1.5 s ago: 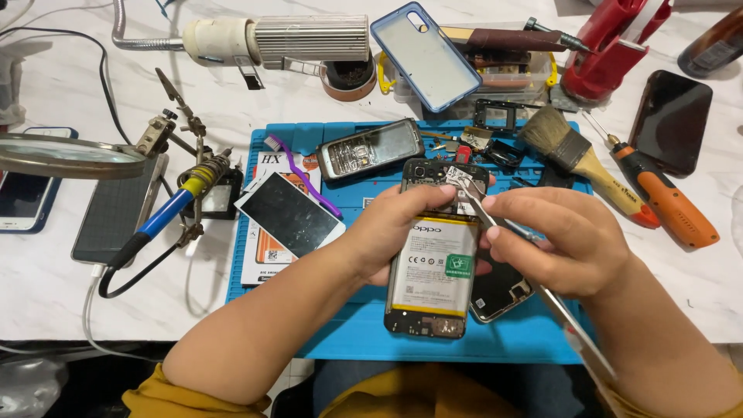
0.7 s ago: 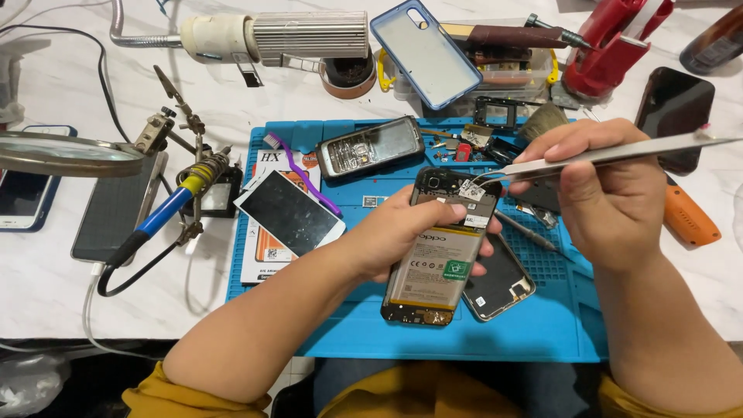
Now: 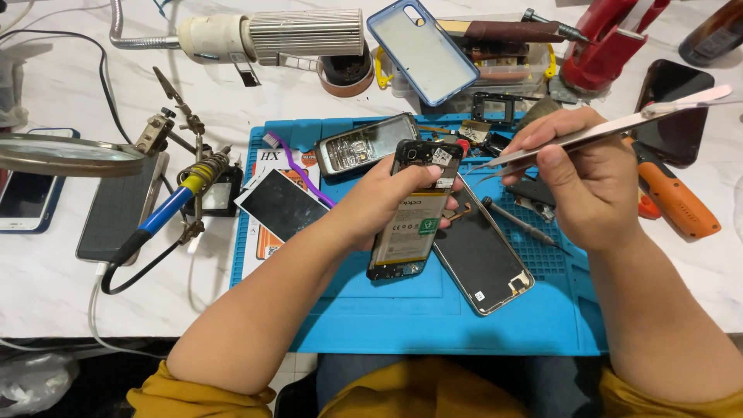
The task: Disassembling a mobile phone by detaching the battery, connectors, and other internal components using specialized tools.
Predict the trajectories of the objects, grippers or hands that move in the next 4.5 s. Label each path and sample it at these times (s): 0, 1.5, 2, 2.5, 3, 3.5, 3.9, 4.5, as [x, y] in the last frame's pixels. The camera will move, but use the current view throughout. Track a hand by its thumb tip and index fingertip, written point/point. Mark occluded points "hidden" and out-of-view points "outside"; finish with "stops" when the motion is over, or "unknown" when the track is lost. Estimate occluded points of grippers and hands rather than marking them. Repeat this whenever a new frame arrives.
opened Oppo phone with exposed battery: [416, 209] [377, 154] [378, 154] [382, 155] stops
curved metal tweezers: [598, 131] [513, 164] [505, 171] [517, 150] [517, 146] [514, 144] stops
black and silver motherboard cover plate: [430, 165] [365, 130] [367, 131] [373, 132] stops
left hand: [440, 170]/[453, 180] [386, 140]/[390, 90] [392, 143]/[396, 91] [394, 144]/[398, 94] [394, 145]/[400, 95] stops
right hand: [544, 151]/[525, 144] [472, 187]/[483, 173] [469, 202]/[488, 194] [470, 175]/[486, 161] [472, 172]/[483, 159] [468, 173]/[482, 160] stops

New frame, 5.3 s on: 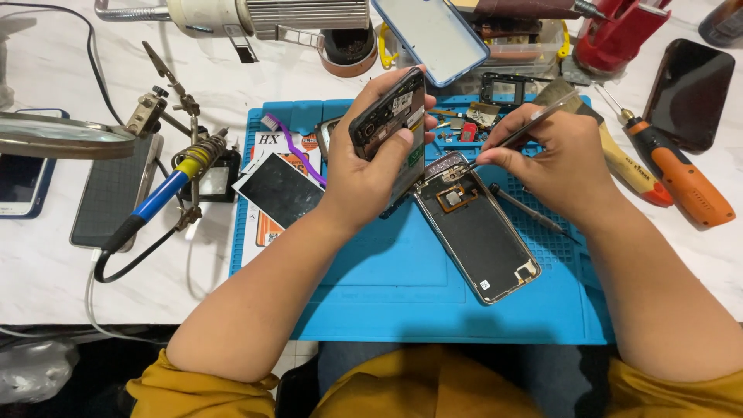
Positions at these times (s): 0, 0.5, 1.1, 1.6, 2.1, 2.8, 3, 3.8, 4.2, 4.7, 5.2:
opened Oppo phone with exposed battery: [394, 142] [394, 142] [376, 138] [377, 140] [401, 154] [410, 149] [409, 143] [417, 162] [425, 176] [434, 180] [435, 182]
curved metal tweezers: [522, 131] [523, 134] [553, 159] [590, 142] [494, 161] hidden hidden [542, 97] [645, 77] [623, 160] [618, 154]
black and silver motherboard cover plate: [388, 114] [388, 114] [353, 88] [355, 89] [385, 105] [400, 102] [399, 96] [407, 111] [421, 123] [429, 130] [430, 131]
left hand: [406, 127]/[417, 77] [409, 128]/[417, 78] [372, 101]/[403, 87] [368, 99]/[406, 89] [350, 96]/[422, 78] [380, 102]/[441, 79] [378, 94]/[437, 70] [362, 88]/[452, 88] [381, 98]/[468, 101] [386, 108]/[477, 107] [387, 106]/[477, 105]
right hand: [474, 160]/[491, 144] [474, 164]/[490, 148] [485, 190]/[509, 169] [507, 174]/[528, 150] [484, 182]/[512, 180] [454, 143]/[484, 163] [454, 139]/[481, 158] [538, 99]/[540, 105] [616, 66]/[685, 57] [544, 145]/[578, 147] [537, 144]/[574, 143]

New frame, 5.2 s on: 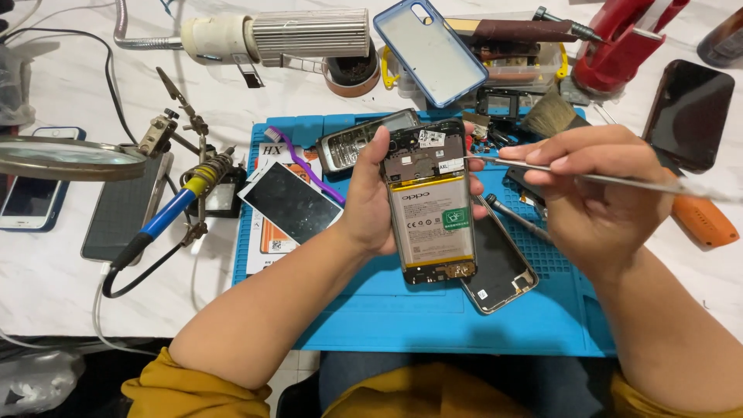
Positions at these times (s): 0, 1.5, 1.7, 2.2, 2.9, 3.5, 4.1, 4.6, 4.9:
curved metal tweezers: [604, 179] [599, 146] [599, 144] [601, 148] [602, 137] [596, 143] [594, 128] [619, 103] [497, 126]
black and silver motherboard cover plate: [425, 153] [426, 159] [426, 159] [424, 162] [424, 161] [421, 157] [423, 160] [423, 164] [427, 174]
left hand: [382, 130]/[470, 129] [375, 133]/[476, 134] [374, 134]/[476, 133] [371, 136]/[478, 136] [371, 136]/[478, 134] [370, 132]/[468, 131] [372, 131]/[476, 129] [402, 140]/[465, 127] [413, 158]/[469, 129]
right hand: [527, 167]/[562, 168] [548, 156]/[580, 136] [551, 156]/[581, 137] [553, 158]/[586, 140] [554, 148]/[578, 133] [550, 150]/[580, 134] [548, 145]/[567, 126] [597, 104]/[603, 90] [532, 153]/[517, 148]

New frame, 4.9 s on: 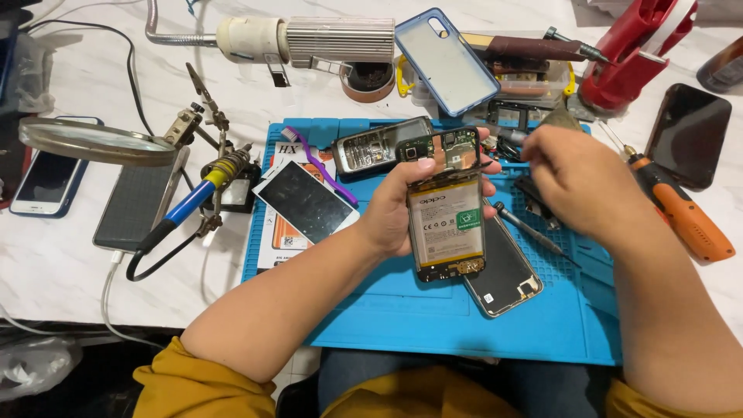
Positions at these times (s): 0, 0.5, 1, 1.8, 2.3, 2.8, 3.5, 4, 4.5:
opened Oppo phone with exposed battery: [443, 206] [444, 207] [449, 211] [438, 201] [409, 171] [448, 150] [449, 149] [472, 170] [483, 158]
curved metal tweezers: [511, 136] [561, 188] [561, 188] [561, 188] [561, 188] [561, 188] [561, 188] [561, 188] hidden
black and silver motherboard cover plate: [445, 178] [446, 186] [471, 191] [484, 201] [460, 155] [488, 134] [485, 143] [497, 154] hidden
left hand: [434, 162]/[486, 137] [443, 171]/[488, 142] [412, 150]/[489, 147] [399, 142]/[475, 132] [333, 125]/[418, 99] [468, 201]/[461, 129] [462, 187]/[472, 125] [486, 207]/[488, 143] [501, 215]/[467, 126]
right hand: [543, 163]/[528, 158] [509, 181]/[543, 139] [498, 185]/[515, 186] [519, 165]/[516, 178] [467, 204]/[481, 176] [479, 188]/[475, 149] [510, 169]/[512, 150] [527, 170]/[537, 137] [499, 203]/[507, 194]

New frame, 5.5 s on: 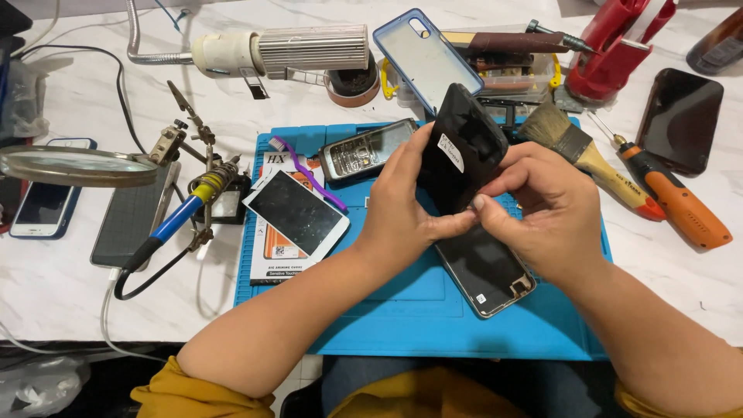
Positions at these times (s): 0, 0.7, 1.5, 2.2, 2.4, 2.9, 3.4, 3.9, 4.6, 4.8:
opened Oppo phone with exposed battery: [461, 157] [462, 153] [450, 153] [454, 155] [454, 154] [459, 156] [443, 147] [427, 151] [448, 165] [451, 166]
left hand: [476, 210]/[434, 125] [477, 210]/[433, 122] [472, 203]/[431, 124] [473, 206]/[431, 128] [474, 207]/[431, 127] [472, 212]/[431, 124] [468, 190]/[422, 128] [402, 131]/[402, 108] [472, 207]/[422, 109] [470, 208]/[429, 113]
right hand: [477, 199]/[488, 199] [476, 202]/[490, 202] [474, 191]/[483, 193] [472, 190]/[479, 189] [471, 189]/[480, 191] [474, 197]/[486, 198] [467, 184]/[471, 170] [442, 204]/[437, 153] [479, 178]/[469, 162] [481, 180]/[482, 178]

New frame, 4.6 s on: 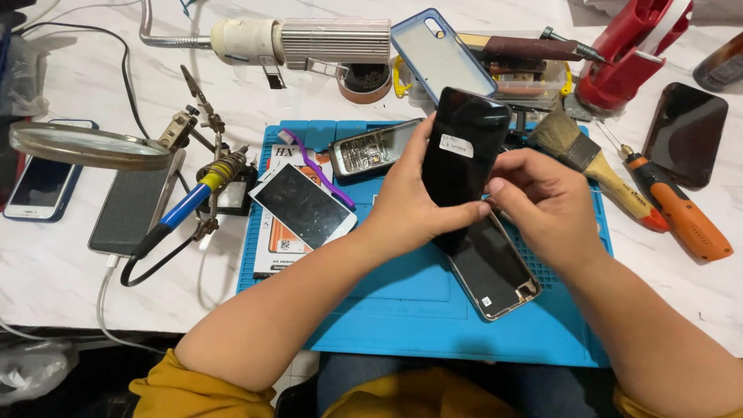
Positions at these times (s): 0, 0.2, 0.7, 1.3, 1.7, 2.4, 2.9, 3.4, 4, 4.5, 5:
opened Oppo phone with exposed battery: [464, 166] [468, 167] [469, 166] [457, 156] [444, 182] [457, 198] [457, 199] [451, 195] [453, 198] stops
black and silver motherboard cover plate: hidden hidden hidden hidden [471, 176] [504, 222] [499, 221] [490, 213] [485, 222] stops
left hand: [488, 209]/[441, 108] [487, 210]/[448, 113] [487, 213]/[448, 111] [486, 202]/[433, 108] [454, 186]/[471, 117] [434, 181]/[508, 181] [436, 175]/[506, 186] [432, 175]/[487, 180] [441, 180]/[490, 189] [452, 188]/[486, 187] [447, 187]/[490, 199]
right hand: [495, 181]/[484, 164] [497, 182]/[497, 181] [495, 187]/[497, 188] [490, 176]/[492, 173] [510, 163]/[514, 152] [506, 180]/[510, 171] [504, 182]/[511, 172] [504, 175]/[508, 168] [493, 184]/[498, 175] [490, 181]/[496, 175] [493, 185]/[504, 178]

